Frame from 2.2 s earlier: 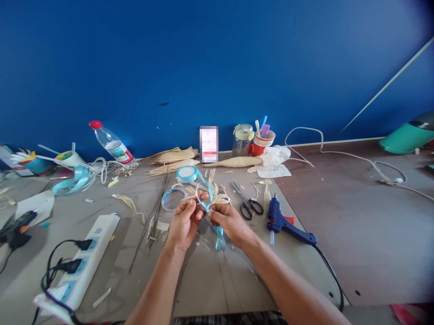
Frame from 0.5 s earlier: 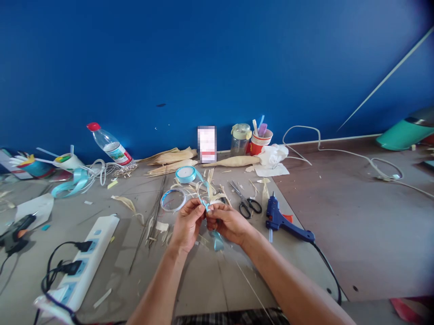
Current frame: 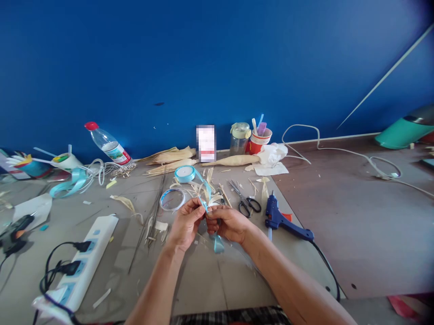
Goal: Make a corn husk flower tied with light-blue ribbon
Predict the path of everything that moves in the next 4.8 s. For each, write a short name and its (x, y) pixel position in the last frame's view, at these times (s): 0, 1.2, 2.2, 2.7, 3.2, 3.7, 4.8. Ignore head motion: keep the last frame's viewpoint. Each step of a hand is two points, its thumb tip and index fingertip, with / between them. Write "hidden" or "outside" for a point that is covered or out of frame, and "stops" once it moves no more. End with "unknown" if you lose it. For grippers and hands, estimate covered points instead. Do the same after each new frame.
blue hot glue gun: (277, 218) (277, 218) (277, 218) (277, 219) (282, 214) hidden (228, 220)
left hand: (204, 208)/(202, 206) (199, 206)/(196, 204) (195, 210)/(189, 206) (198, 207)/(191, 204) (197, 207)/(191, 203) (201, 208)/(196, 204) (199, 205)/(196, 202)
right hand: (207, 217)/(214, 217) (205, 220)/(205, 226) (274, 218)/(268, 206) (291, 229)/(287, 212) (291, 225)/(288, 213) unknown

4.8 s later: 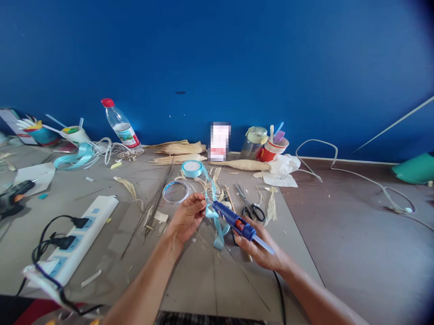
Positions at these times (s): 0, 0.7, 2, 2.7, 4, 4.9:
blue hot glue gun: (237, 224) (224, 233) (297, 222) (300, 226) stops
left hand: (208, 202)/(204, 199) (208, 201)/(202, 199) (203, 204)/(201, 196) (205, 205)/(203, 197) (214, 206)/(214, 204) (213, 206)/(211, 202)
right hand: (236, 238)/(232, 227) (234, 244)/(228, 230) (297, 232)/(302, 223) (208, 225)/(209, 219) (222, 210)/(220, 214) (218, 214)/(216, 209)

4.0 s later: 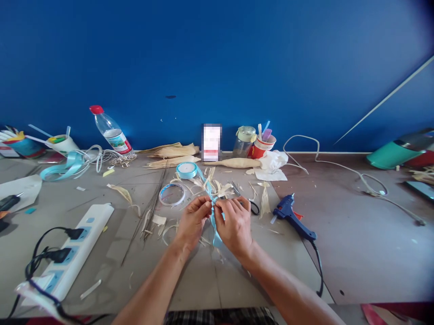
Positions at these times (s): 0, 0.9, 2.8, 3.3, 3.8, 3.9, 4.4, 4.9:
blue hot glue gun: (288, 213) (288, 213) hidden (227, 224) stops
corn husk flower with light-blue ribbon: (213, 204) (211, 205) (207, 205) (203, 203) stops
left hand: (211, 203)/(210, 201) (210, 203)/(208, 200) (205, 203)/(203, 202) (202, 201)/(202, 200) stops

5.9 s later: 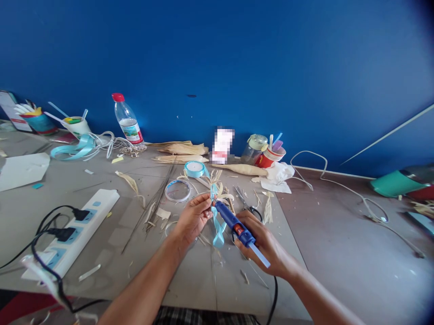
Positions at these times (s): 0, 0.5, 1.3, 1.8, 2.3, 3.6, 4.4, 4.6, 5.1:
blue hot glue gun: (236, 226) (243, 230) (306, 235) (303, 234) hidden (305, 235) stops
right hand: (240, 241)/(235, 232) (246, 242)/(240, 229) (307, 245)/(311, 238) (307, 244)/(312, 237) (277, 208)/(268, 201) (219, 197)/(214, 201) (216, 197)/(213, 200) (220, 199)/(215, 201) (228, 197)/(221, 194)

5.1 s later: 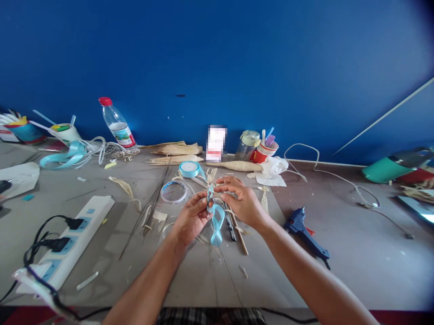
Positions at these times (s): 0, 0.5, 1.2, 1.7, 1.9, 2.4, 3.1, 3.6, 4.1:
right hand: (220, 196)/(213, 193) (214, 198)/(211, 204) (205, 201)/(210, 204) (244, 190)/(239, 193) (231, 206)/(231, 219) (214, 221)/(210, 224) (219, 221)/(218, 228) (227, 213)/(221, 213) (214, 198)/(209, 198)

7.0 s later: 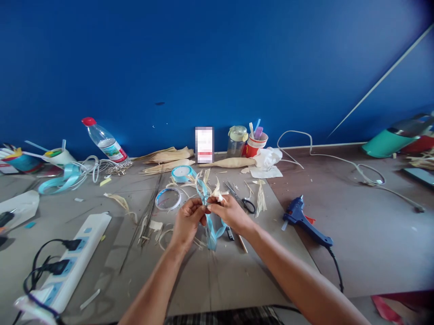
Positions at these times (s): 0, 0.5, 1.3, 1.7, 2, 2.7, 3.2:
right hand: (208, 207)/(209, 208) (209, 204)/(211, 209) (206, 211)/(206, 218) (205, 216)/(202, 215) (207, 211)/(204, 217) (208, 206)/(206, 211) (209, 209)/(207, 214)

